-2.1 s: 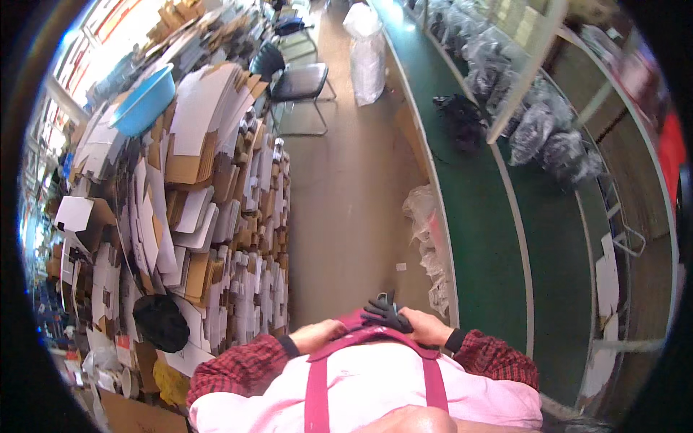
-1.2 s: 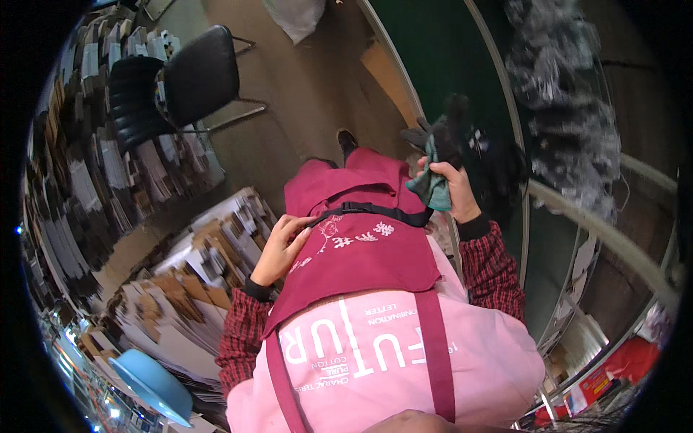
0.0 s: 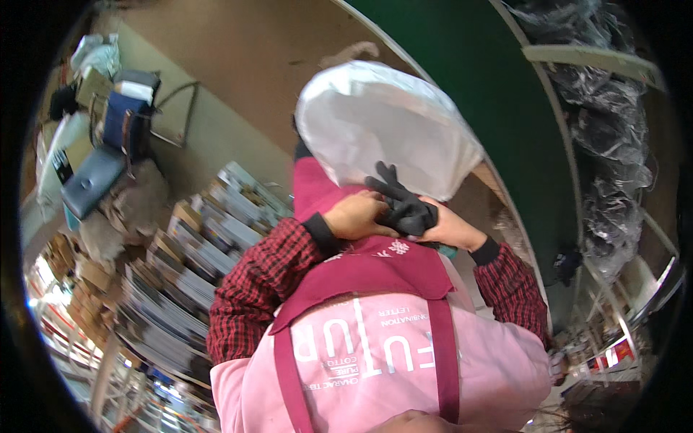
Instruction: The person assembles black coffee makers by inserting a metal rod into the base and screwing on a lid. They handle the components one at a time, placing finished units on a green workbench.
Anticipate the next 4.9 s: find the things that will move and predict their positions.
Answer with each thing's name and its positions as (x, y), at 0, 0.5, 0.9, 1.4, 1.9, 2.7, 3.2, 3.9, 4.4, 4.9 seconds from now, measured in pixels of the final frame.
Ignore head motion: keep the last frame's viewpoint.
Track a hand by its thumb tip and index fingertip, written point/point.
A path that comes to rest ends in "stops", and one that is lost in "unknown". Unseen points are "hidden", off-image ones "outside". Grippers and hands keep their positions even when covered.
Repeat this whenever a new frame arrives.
pair of green and black work gloves: (403, 206) (269, 139) (195, 66) (152, 24) outside hidden hidden hidden hidden hidden
left hand: (390, 233)/(384, 215) (235, 179)/(240, 166) (166, 105)/(172, 98) (113, 48)/(130, 43) unknown
right hand: (410, 238)/(406, 206) (244, 174)/(259, 143) (157, 86)/(174, 61) (116, 39)/(132, 20) unknown

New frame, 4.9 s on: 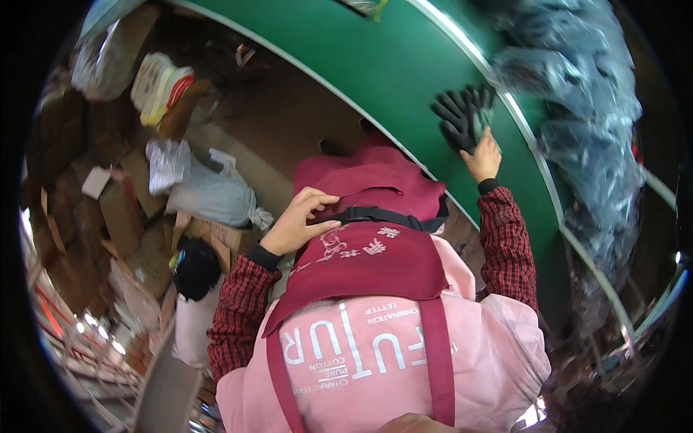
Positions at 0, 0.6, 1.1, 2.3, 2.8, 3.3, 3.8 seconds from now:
pair of green and black work gloves: (466, 117) (315, 174) (199, 211) (79, 126) (65, 118) (61, 116) (48, 111)
left hand: (336, 229)/(336, 201) (311, 268)/(305, 258) (250, 276)/(256, 266) (75, 161)/(72, 152) unknown
right hand: (464, 152)/(488, 126) (348, 190)/(341, 181) (206, 222)/(212, 209) (80, 134)/(85, 127) (66, 124)/(70, 119) (61, 124)/(65, 118) (47, 114)/(50, 112)

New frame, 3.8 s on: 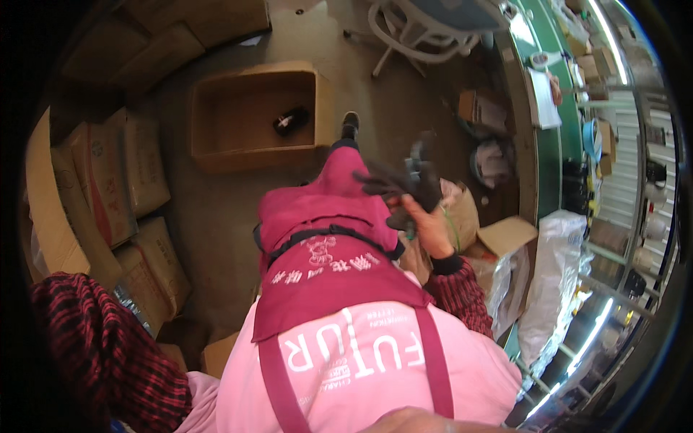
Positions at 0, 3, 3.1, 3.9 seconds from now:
pair of green and black work gloves: (409, 186) hidden hidden outside

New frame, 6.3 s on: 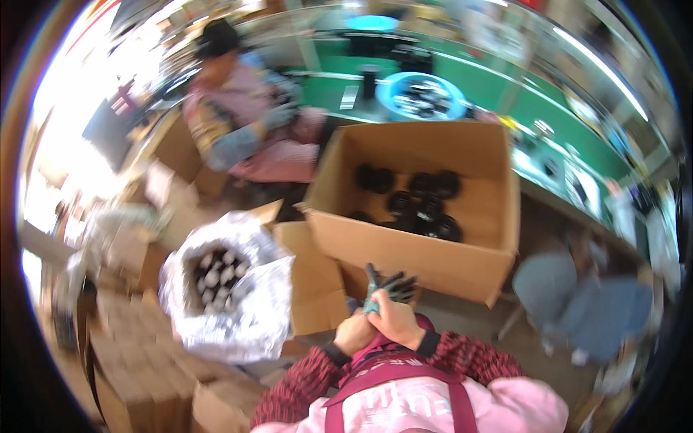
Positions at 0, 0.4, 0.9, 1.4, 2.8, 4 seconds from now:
pair of green and black work gloves: (384, 290) (357, 270) hidden hidden hidden hidden
left hand: (372, 327)/(376, 327) (368, 287)/(374, 283) (359, 277)/(364, 273) (304, 287)/(310, 264) (368, 278)/(376, 273) (395, 231)/(386, 227)
right hand: (371, 313)/(376, 298) (378, 314)/(381, 300) (360, 322)/(360, 311) (345, 350)/(338, 343) (370, 276)/(375, 268) (414, 216)/(422, 225)

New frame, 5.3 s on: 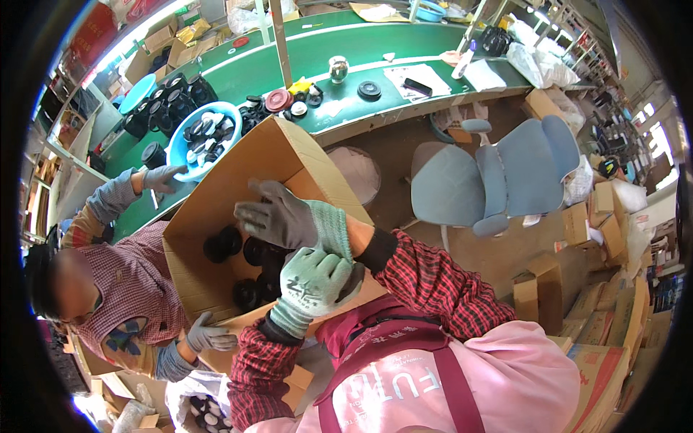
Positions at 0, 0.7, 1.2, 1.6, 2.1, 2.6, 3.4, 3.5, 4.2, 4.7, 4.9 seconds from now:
shiny steel pot: (338, 69) (338, 69) (338, 70) (261, 80) (199, 140) (166, 423) (166, 423) (166, 423) (166, 423) hidden hidden
large open cardboard box: (265, 233) (265, 233) (288, 251) (274, 244) (276, 236) (274, 243) stops
stack of black round lids: (305, 248) (305, 248) (305, 248) (305, 248) (305, 248) (305, 248) (305, 248) (305, 248) (329, 233) (334, 248) (322, 250)
left hand: (356, 270)/(341, 275) (341, 185)/(311, 167) (342, 234)/(320, 237) (339, 205)/(310, 206) (368, 242)/(329, 231) (353, 281)/(299, 287) (343, 361)/(319, 366) (335, 373)/(309, 377) (291, 392)/(273, 386) (291, 268)/(265, 255) (300, 274)/(278, 256)
right hand: (267, 188)/(244, 198) (341, 88)/(350, 78) (343, 83)/(334, 65) (273, 77)/(262, 71) (193, 130)/(196, 120) (369, 276)/(330, 259) (316, 239)/(319, 237) (302, 223)/(297, 201) (327, 241)/(330, 205) (329, 253)/(334, 234) (311, 250)/(318, 242)

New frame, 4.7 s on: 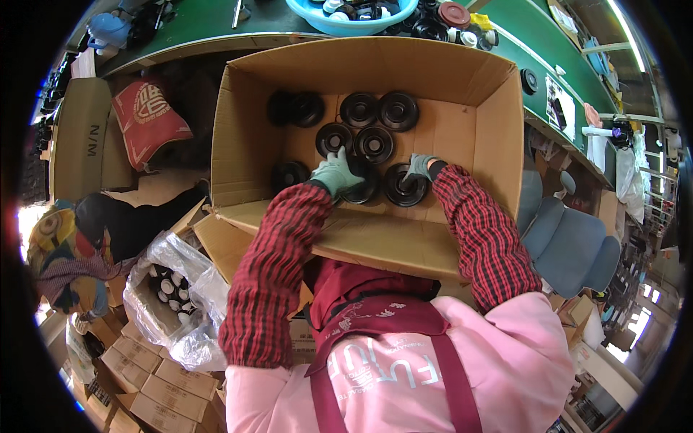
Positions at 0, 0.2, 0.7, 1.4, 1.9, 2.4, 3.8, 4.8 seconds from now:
stack of black round lids: (405, 184) (399, 181) (349, 189) (348, 184) (317, 143) (294, 115) (275, 0) hidden
short stack of black round lids: (289, 178) (289, 178) (289, 178) (289, 178) (289, 178) (289, 178) (289, 178) (315, 168)
short stack of black round lids: (374, 145) (374, 145) (374, 145) (374, 145) (374, 145) (374, 145) (374, 145) (373, 168)
left hand: (364, 184)/(338, 148) (361, 190)/(346, 155) (341, 180)/(343, 164) (335, 182)/(340, 167) (287, 140)/(281, 122) (250, 123)/(247, 106) (256, 22)/(260, 22) (318, 187)/(312, 155)
right hand: (403, 188)/(413, 171) (395, 179)/(399, 170) (364, 188)/(373, 171) (372, 167)/(361, 172) (352, 121)/(334, 127) (330, 99)/(317, 103) (270, 45)/(256, 22) (374, 172)/(391, 147)

